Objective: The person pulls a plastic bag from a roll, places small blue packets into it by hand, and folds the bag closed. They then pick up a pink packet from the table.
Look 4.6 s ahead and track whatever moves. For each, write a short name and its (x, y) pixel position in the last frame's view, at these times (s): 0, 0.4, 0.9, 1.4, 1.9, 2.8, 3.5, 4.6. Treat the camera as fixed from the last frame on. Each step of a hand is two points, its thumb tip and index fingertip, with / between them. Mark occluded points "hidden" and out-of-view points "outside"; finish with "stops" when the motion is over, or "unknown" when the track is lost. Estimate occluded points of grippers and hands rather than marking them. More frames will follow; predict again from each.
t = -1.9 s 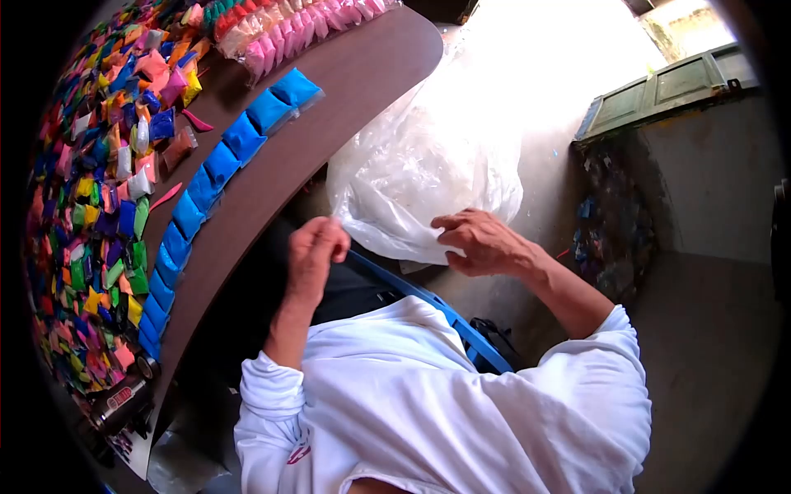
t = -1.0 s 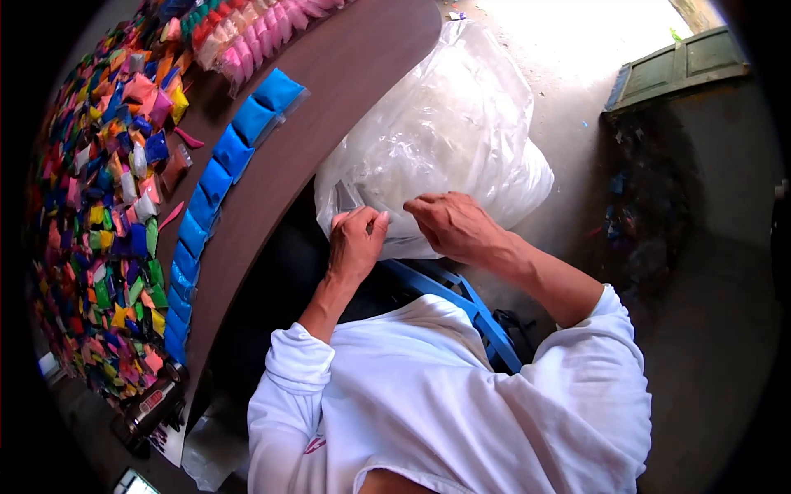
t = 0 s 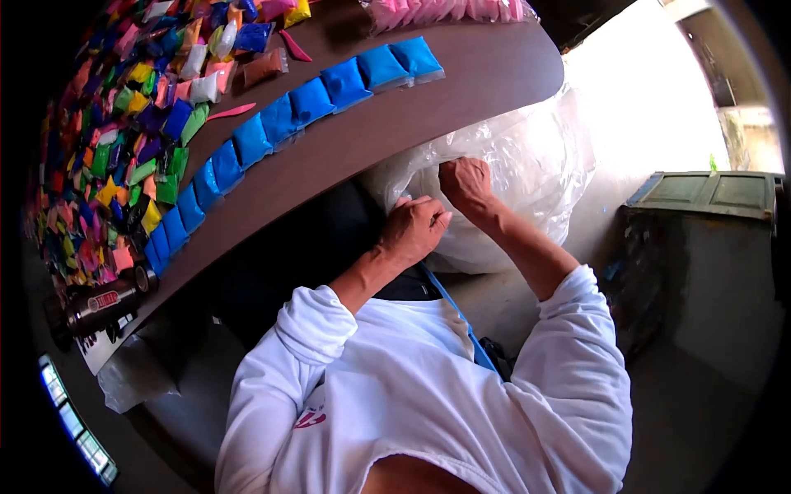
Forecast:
clear plastic bag: hidden (483, 172) (546, 172) (426, 154) (327, 176) (248, 235) (237, 252) (279, 229)
left hand: (447, 215)/(437, 216) (446, 212)/(439, 213) (423, 191)/(427, 211) (330, 210)/(379, 210) (264, 269)/(298, 243) (264, 270)/(286, 271) (256, 289)/(277, 299) (232, 289)/(268, 304)
right hand: (442, 176)/(452, 177) (508, 154)/(507, 159) (645, 165)/(633, 166) (383, 276)/(371, 254) (301, 299)/(280, 275) (324, 323)/(314, 310) (323, 298)/(306, 273) (336, 250)/(326, 244)

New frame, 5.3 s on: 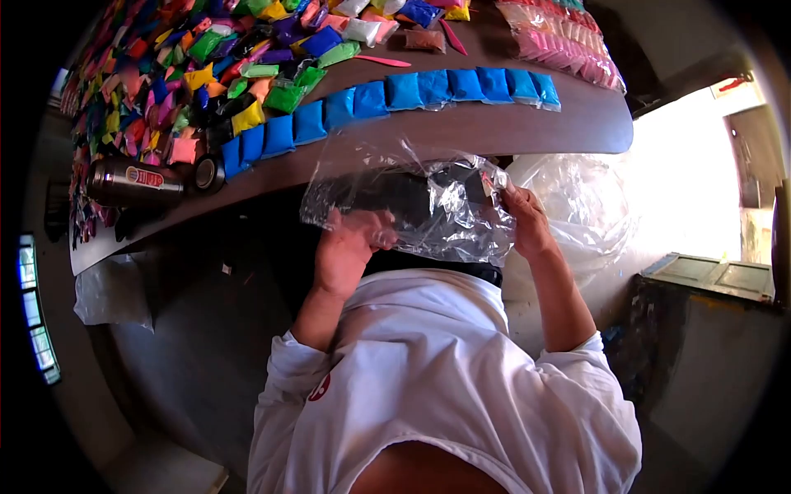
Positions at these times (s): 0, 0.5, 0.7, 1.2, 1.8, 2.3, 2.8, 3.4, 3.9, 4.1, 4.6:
clear plastic bag: (408, 198) (406, 195) (417, 197) (415, 209) (409, 210) (426, 211) (429, 222) (441, 229) (452, 221) (448, 220) (433, 212)
left hand: (322, 211)/(375, 228) (327, 223)/(388, 215) (361, 228)/(398, 224) (387, 225)/(400, 243) (390, 225)/(404, 242) (383, 230)/(398, 240) (351, 195)/(379, 206) (390, 202)/(398, 220) (389, 197)/(398, 218) (392, 197)/(401, 218) (382, 194)/(395, 215)
right hand: (510, 185)/(484, 198) (500, 187)/(492, 216) (495, 191)/(477, 215) (494, 223)/(499, 175) (505, 180)/(522, 153) (471, 165)/(467, 159) (472, 195)/(475, 201) (474, 203)/(474, 199) (494, 162)/(494, 148) (453, 232)/(455, 209) (431, 247)/(438, 234)

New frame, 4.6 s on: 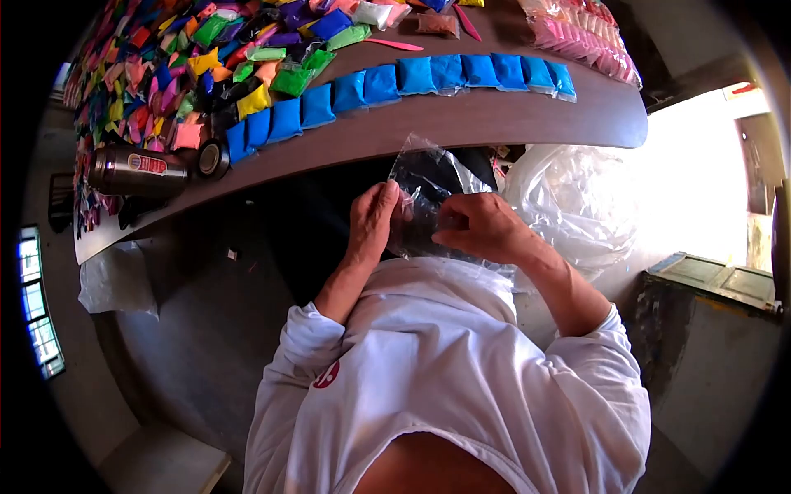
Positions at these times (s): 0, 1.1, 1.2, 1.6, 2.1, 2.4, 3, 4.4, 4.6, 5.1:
clear plastic bag: (445, 200) (443, 195) (441, 195) (454, 208) (419, 100) (417, 97) (407, 89) (421, 116) (417, 115) (423, 94)
left hand: (391, 180)/(404, 202) (381, 177)/(400, 198) (381, 177)/(398, 198) (385, 186)/(393, 200) (308, 132)/(326, 142) (332, 126)/(340, 128) (326, 129)/(336, 136) (338, 137)/(344, 133) (337, 135)/(344, 133) (346, 133)/(350, 132)
right hand: (442, 237)/(450, 223) (414, 260)/(397, 231) (415, 250)/(405, 230) (417, 240)/(411, 224) (363, 177)/(357, 157) (354, 177)/(345, 143) (352, 169)/(346, 140) (466, 129)/(467, 104) (432, 153)/(420, 138) (370, 170)/(367, 150)

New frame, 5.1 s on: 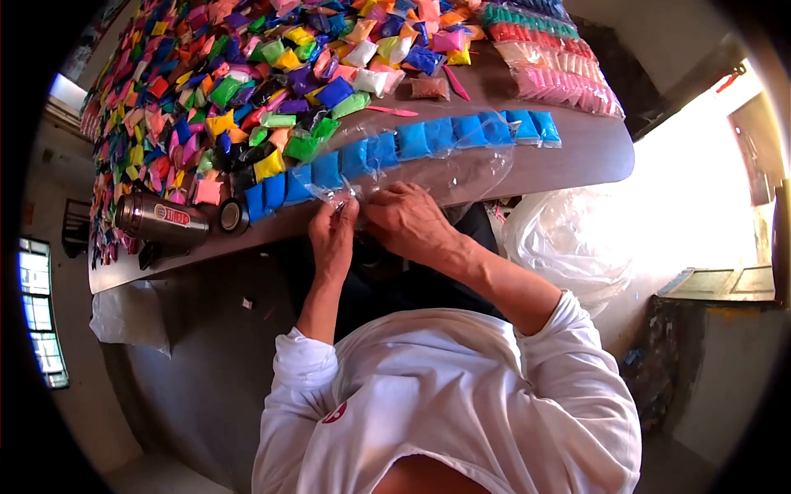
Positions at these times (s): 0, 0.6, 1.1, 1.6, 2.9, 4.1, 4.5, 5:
clear plastic bag: (418, 161) (411, 180) (420, 182) (421, 181) (414, 179) (409, 167) (413, 167) (417, 174)
pair of small blue packets: (533, 127) (533, 127) (533, 127) (532, 123) (566, 129) (371, 198) (371, 204) (369, 205)
right hand: (376, 231)/(372, 213) (443, 181)/(449, 168) (521, 180)/(523, 186) (551, 141)/(545, 112) (569, 144)/(569, 124) (371, 211)/(383, 186) (374, 220)/(381, 185) (385, 227)/(376, 193)

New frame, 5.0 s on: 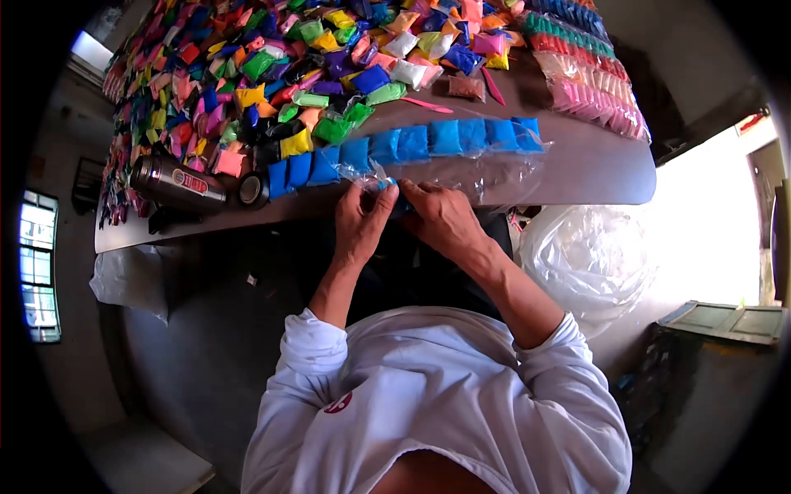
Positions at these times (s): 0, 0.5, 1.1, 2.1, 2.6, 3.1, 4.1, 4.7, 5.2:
clear plastic bag: (447, 170) (449, 177) (449, 173) (448, 170) (443, 168) (439, 169) (452, 173) (444, 175) (437, 190)
pair of small blue packets: (513, 135) (513, 135) (520, 124) (599, 115) (433, 181) (417, 192) (424, 192) (421, 198) (427, 193)
pair of small blue packets: (457, 137) (457, 137) (457, 137) (457, 137) (457, 137) (457, 137) (457, 135) (458, 117) (433, 134)
right hand: (409, 220)/(404, 184) (569, 139)/(570, 123) (555, 131)/(547, 110) (618, 121)/(604, 118) (435, 190)/(450, 176) (426, 207)/(422, 177) (483, 132)/(471, 115) (475, 121)/(467, 98) (455, 148)/(433, 117)

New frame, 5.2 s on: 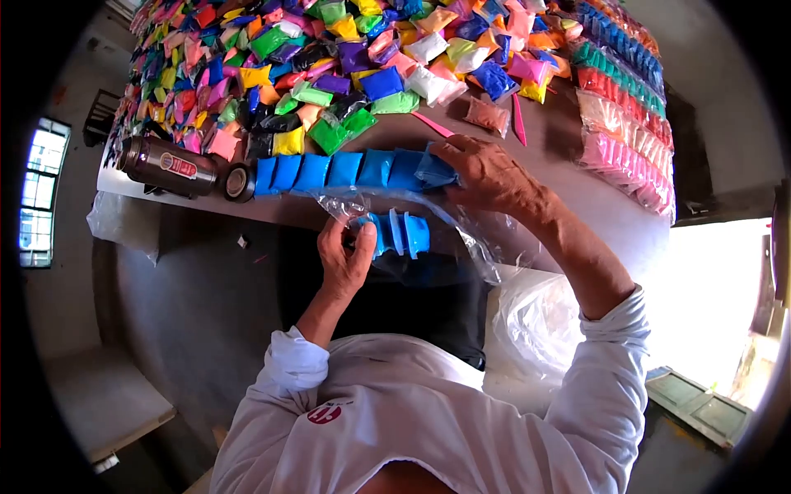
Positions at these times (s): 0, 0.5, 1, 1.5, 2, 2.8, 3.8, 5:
clear plastic bag: (420, 235) (437, 225) (428, 218) (428, 219) (421, 218) (407, 220) (402, 229) (419, 222)
pair of small blue packets: (410, 233) (409, 235) (404, 237) (404, 237) (402, 237) (395, 238) (394, 240) (401, 239)
pair of small blue packets: (435, 165) (625, 244) (444, 226) (445, 235) (437, 234) stops
pair of small blue packets: (391, 169) (391, 169) (391, 169) (391, 169) (391, 169) (391, 169) (375, 161) (477, 226)
right hand: (455, 188)/(437, 149) (639, 249)/(633, 226) (438, 238)/(452, 221) (447, 259)/(449, 223) (440, 262)/(448, 230) (435, 97)/(434, 92) (381, 169)/(391, 142) (475, 239)/(490, 210)

